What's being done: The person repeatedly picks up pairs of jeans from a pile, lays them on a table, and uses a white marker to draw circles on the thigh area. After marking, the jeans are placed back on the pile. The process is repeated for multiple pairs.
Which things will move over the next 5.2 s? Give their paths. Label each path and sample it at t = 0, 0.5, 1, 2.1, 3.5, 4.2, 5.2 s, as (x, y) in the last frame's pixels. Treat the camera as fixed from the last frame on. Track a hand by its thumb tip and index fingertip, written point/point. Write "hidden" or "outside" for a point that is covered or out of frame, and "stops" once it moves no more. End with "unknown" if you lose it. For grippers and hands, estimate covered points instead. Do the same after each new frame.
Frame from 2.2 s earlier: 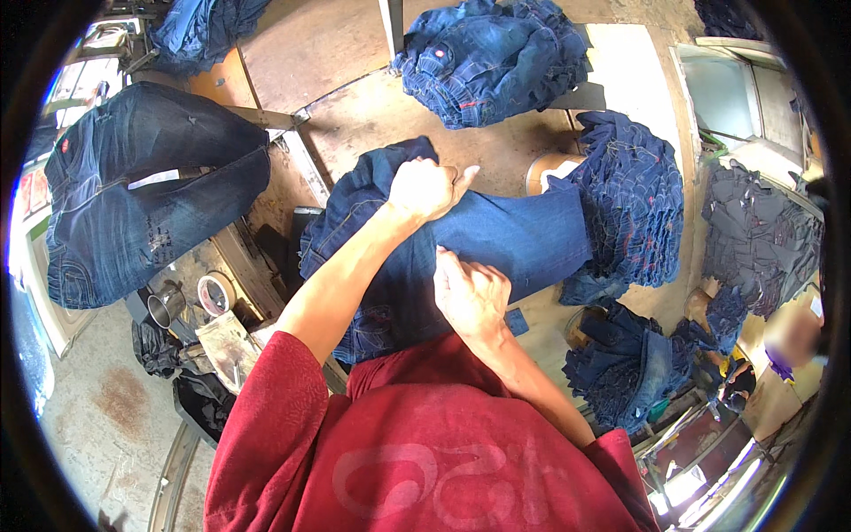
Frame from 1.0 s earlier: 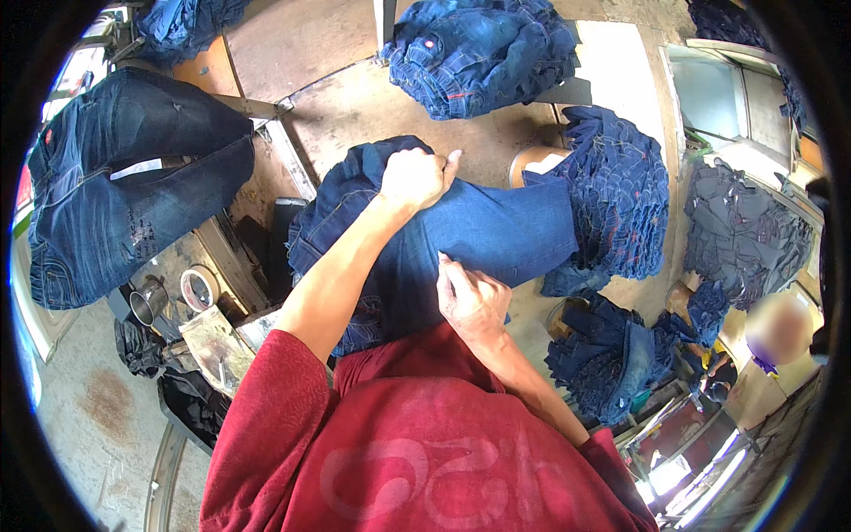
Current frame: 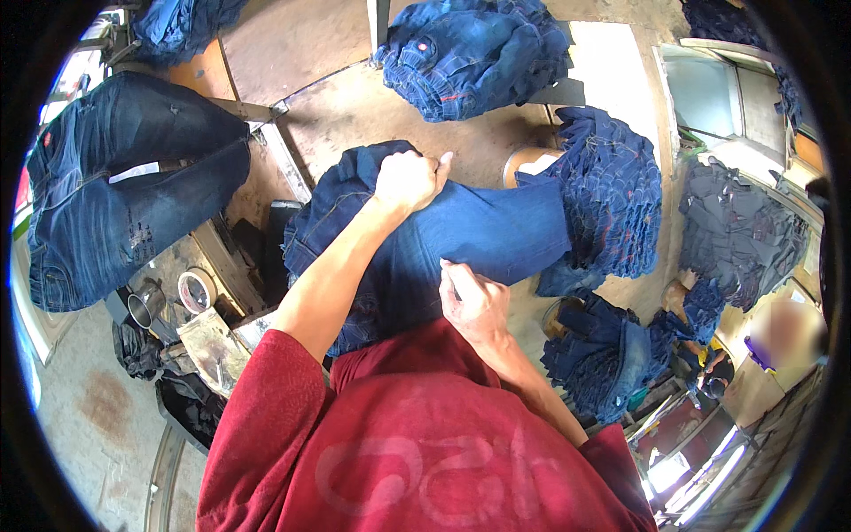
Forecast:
small white marker: (445, 266) (447, 259) (513, 267) (454, 240) (511, 328) (509, 337) (461, 327)
left hand: (452, 160)/(426, 175) (451, 162)/(426, 176) (355, 254)/(298, 241) (409, 291)/(401, 271) (431, 300)/(444, 295) (447, 295)/(451, 289) (420, 336)/(426, 302)
right hand: (446, 269)/(447, 274) (447, 265)/(453, 276) (507, 272)/(509, 260) (435, 274)/(460, 236) (514, 342)/(521, 325) (511, 349)/(516, 344) (450, 361)/(456, 336)

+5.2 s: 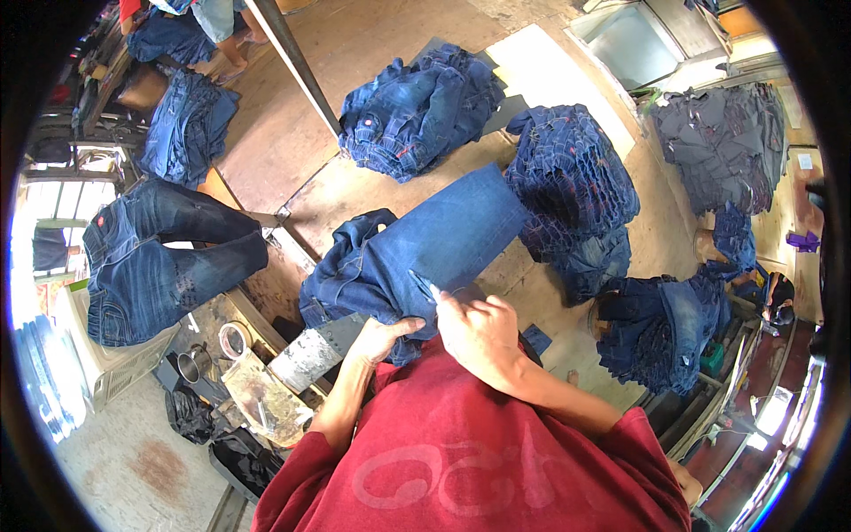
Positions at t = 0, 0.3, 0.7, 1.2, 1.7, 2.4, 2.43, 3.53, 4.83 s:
blue denim jeans: (407, 259) (405, 261) (399, 272) (391, 280) (517, 122) (419, 111) stops
blue denim jeans: hidden hidden hidden hidden hidden (586, 162) (586, 162) (537, 183) (481, 204)
small white marker: (436, 293) (431, 300) (471, 247) (542, 170) (664, 33) (605, 164) (606, 163) (513, 238) (647, 170)
left hand: (419, 325)/(417, 298) (417, 327)/(412, 299) (408, 329)/(394, 302) (318, 310)/(319, 301) (488, 119)/(474, 101) (309, 198)/(308, 196) (311, 207)/(309, 206) (455, 155)/(471, 154) (509, 251)/(504, 206)
right hand: (440, 328)/(435, 301) (442, 325)/(434, 304) (484, 254)/(483, 254) (514, 177)/(533, 182) (638, 19)/(644, 30) (604, 180)/(611, 168) (603, 180)/(611, 169) (496, 260)/(515, 244) (628, 138)/(627, 143)

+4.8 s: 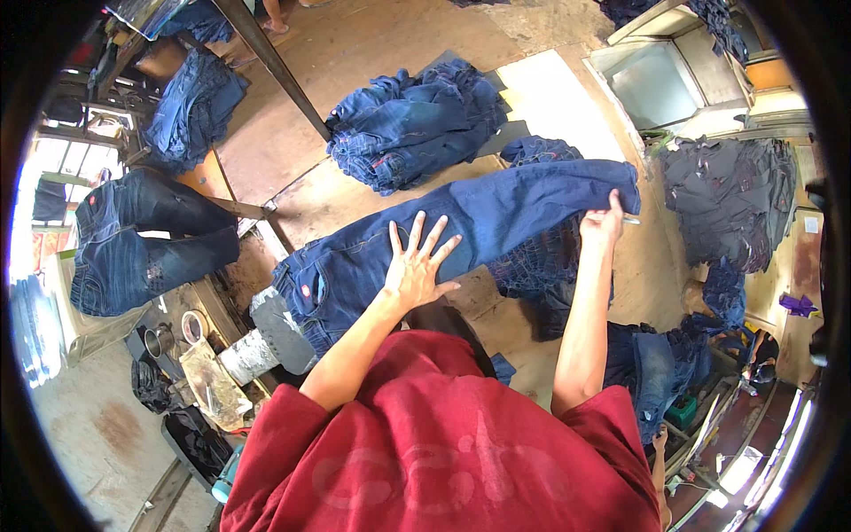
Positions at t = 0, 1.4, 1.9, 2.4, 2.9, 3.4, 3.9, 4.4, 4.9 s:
blue denim jeans: (445, 233) (423, 244) (369, 289) (366, 276) (361, 278) stops
small white marker: (628, 221) (649, 140) (484, 232) (383, 262) (385, 266) (377, 246) (395, 281) (391, 268) (389, 261)
left hand: (456, 288)/(458, 242) (358, 295)/(328, 258) (387, 271)/(353, 211) (380, 232)/(366, 229) (382, 228)/(360, 228) stops
right hand: (612, 184)/(611, 189) (593, 130)/(616, 160) (483, 236)/(483, 242) (387, 270)/(384, 259) (389, 278)/(386, 265) (380, 252)/(379, 248) (395, 281)/(392, 271) (390, 268)/(390, 270) (392, 262)/(395, 270)

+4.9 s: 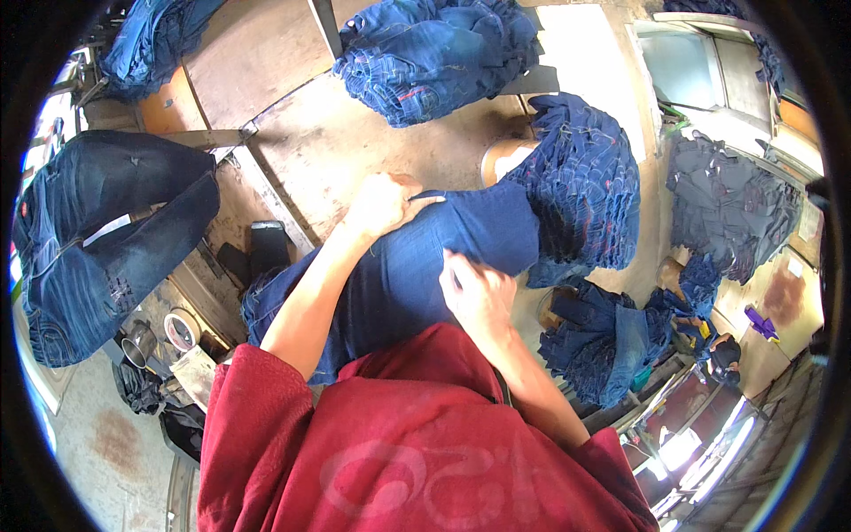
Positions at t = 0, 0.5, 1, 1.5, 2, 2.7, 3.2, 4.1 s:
small white marker: (448, 257) (448, 252) (449, 243) (452, 244) (558, 258) (582, 225) (355, 288) (356, 284)
left hand: (440, 206)/(407, 201) (440, 205)/(408, 201) (440, 204)/(408, 200) (440, 204)/(409, 200) (403, 208)/(385, 193) (358, 252)/(348, 228) (351, 264)/(340, 250) (355, 256)/(354, 239)
right hand: (451, 259)/(456, 271) (451, 260)/(452, 260) (452, 250)/(452, 253) (450, 251)/(451, 249) (541, 242)/(539, 247) (571, 217)/(575, 225) (357, 297)/(355, 287) (356, 291)/(355, 287)

